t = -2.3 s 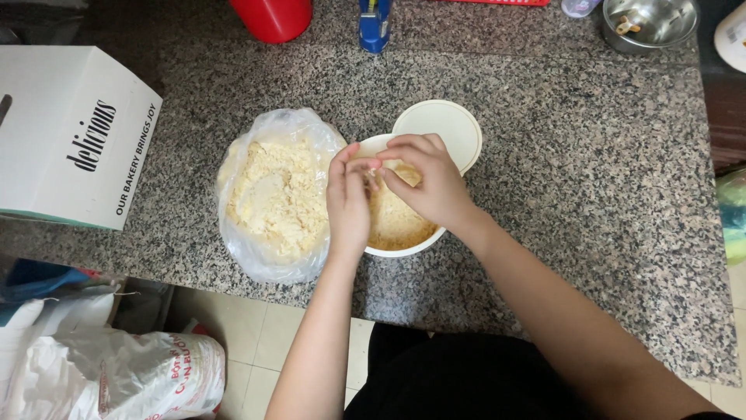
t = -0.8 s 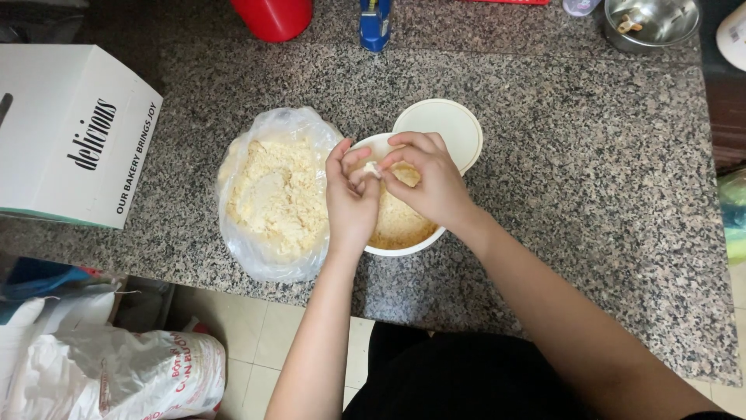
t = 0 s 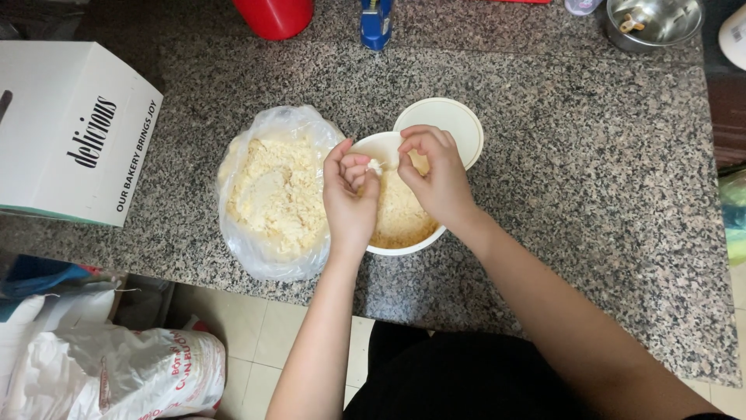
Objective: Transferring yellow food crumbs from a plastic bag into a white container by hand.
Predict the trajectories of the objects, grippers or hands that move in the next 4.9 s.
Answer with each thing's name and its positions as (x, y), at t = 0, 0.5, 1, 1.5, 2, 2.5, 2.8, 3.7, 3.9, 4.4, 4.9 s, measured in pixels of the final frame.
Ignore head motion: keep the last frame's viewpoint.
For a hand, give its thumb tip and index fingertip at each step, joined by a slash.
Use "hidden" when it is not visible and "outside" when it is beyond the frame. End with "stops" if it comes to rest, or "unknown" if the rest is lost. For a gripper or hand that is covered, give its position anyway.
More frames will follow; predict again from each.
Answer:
right hand: (403, 160)/(402, 152) (392, 171)/(391, 163) (390, 174)/(388, 166) (387, 174)/(385, 164) (402, 156)/(395, 153) (401, 159)/(398, 152) (387, 177)/(389, 169) (388, 178)/(389, 167) (393, 169)/(395, 164) (390, 172)/(390, 167) (398, 163)/(395, 157)

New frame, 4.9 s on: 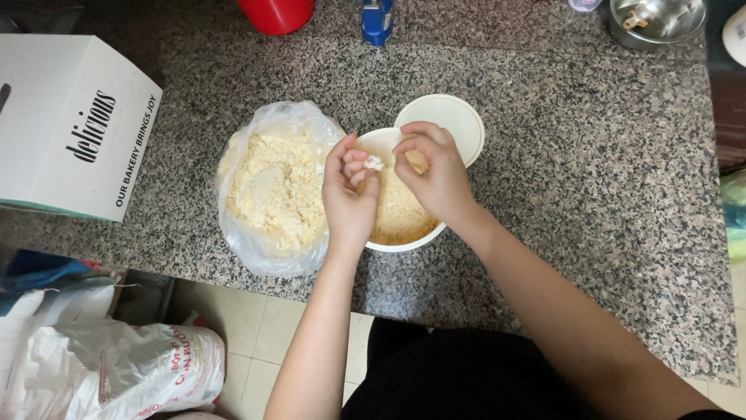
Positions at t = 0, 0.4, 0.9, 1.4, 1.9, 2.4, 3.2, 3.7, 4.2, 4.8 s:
left hand: (375, 176)/(352, 137) (381, 177)/(354, 136) (378, 174)/(351, 139) (379, 171)/(350, 138) (375, 173)/(347, 139) (376, 174)/(348, 140) (384, 169)/(382, 160) (378, 172)/(377, 157) (379, 171)/(373, 154) (375, 174)/(370, 154)

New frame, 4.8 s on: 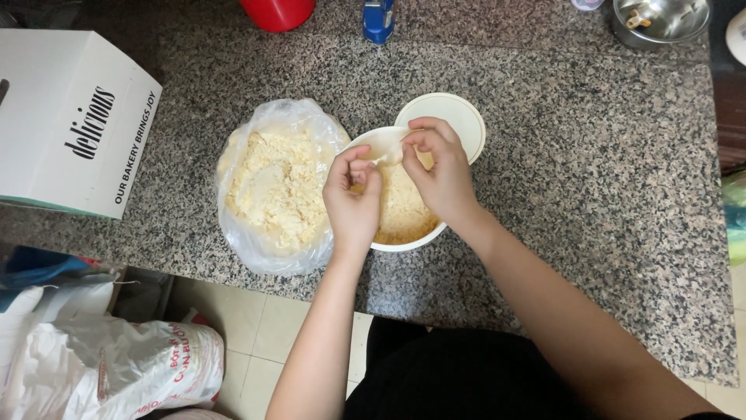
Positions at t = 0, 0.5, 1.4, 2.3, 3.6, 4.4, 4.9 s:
pale yellow food clump: hidden hidden hidden hidden hidden (369, 161) (392, 160)
left hand: (375, 172)/(371, 152) (374, 169)/(369, 149) (370, 170)/(366, 152) (390, 170)/(378, 150) (292, 257)/(283, 251) (366, 174)/(368, 167) (392, 168)/(390, 168)
right hand: (405, 150)/(404, 145) (388, 170)/(386, 157) (409, 148)/(405, 142) (395, 160)/(403, 149) (397, 156)/(396, 157) (398, 160)/(396, 152) (402, 158)/(401, 154)

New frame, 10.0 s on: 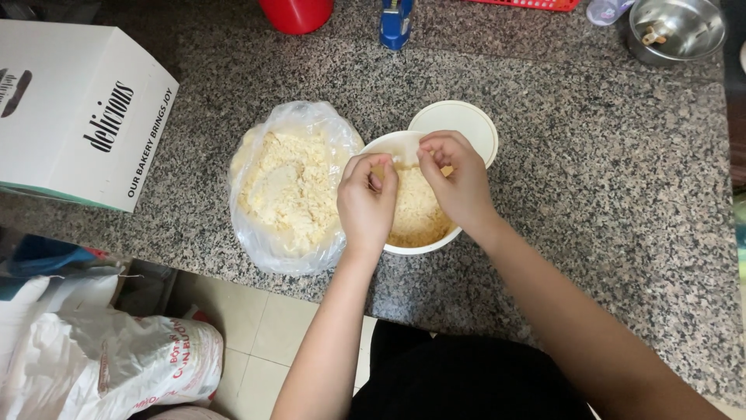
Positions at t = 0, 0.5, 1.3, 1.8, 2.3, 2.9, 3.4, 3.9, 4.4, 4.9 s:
left hand: (389, 167)/(390, 161) (400, 173)/(398, 169) (366, 179)/(371, 161) (290, 256)/(290, 255) (286, 243)/(283, 246) (406, 165)/(410, 160) (408, 163)/(408, 158) (407, 166)/(407, 159) (411, 171)/(408, 168) (402, 166)/(402, 164)
right hand: (422, 154)/(420, 151) (408, 171)/(405, 166) (415, 159)/(417, 149) (414, 152)/(415, 155) (416, 158)/(416, 159) (419, 165)/(416, 156) (418, 167)/(412, 161) (417, 165)/(415, 160) (414, 169)/(414, 162) (419, 163)/(416, 158)

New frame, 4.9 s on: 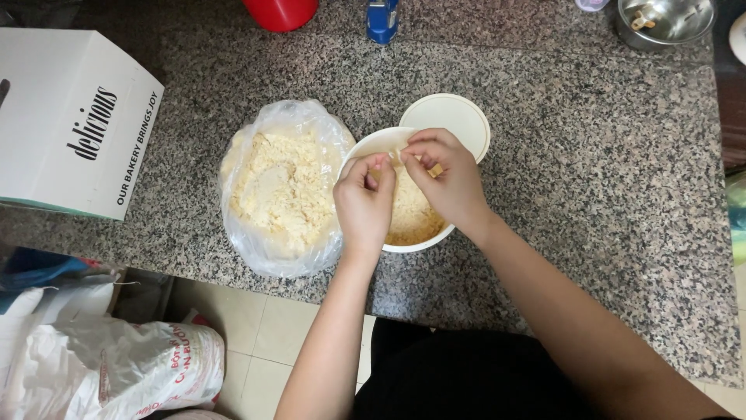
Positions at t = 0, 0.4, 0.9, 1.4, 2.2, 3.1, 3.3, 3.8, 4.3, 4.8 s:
left hand: (389, 164)/(389, 161) (396, 168)/(393, 164) (397, 169)/(391, 169) (388, 168)/(385, 167) (392, 173)/(388, 172) (397, 164)/(400, 171) (400, 169)/(393, 151) (274, 215)/(270, 205) (279, 197)/(272, 197) (278, 184)/(271, 186)
right hand: (406, 160)/(403, 155) (402, 165)/(395, 162) (400, 169)/(399, 163) (409, 160)/(406, 157) (410, 161)/(408, 155) (422, 151)/(411, 144) (422, 150)/(413, 142) (420, 153)/(409, 146) stops

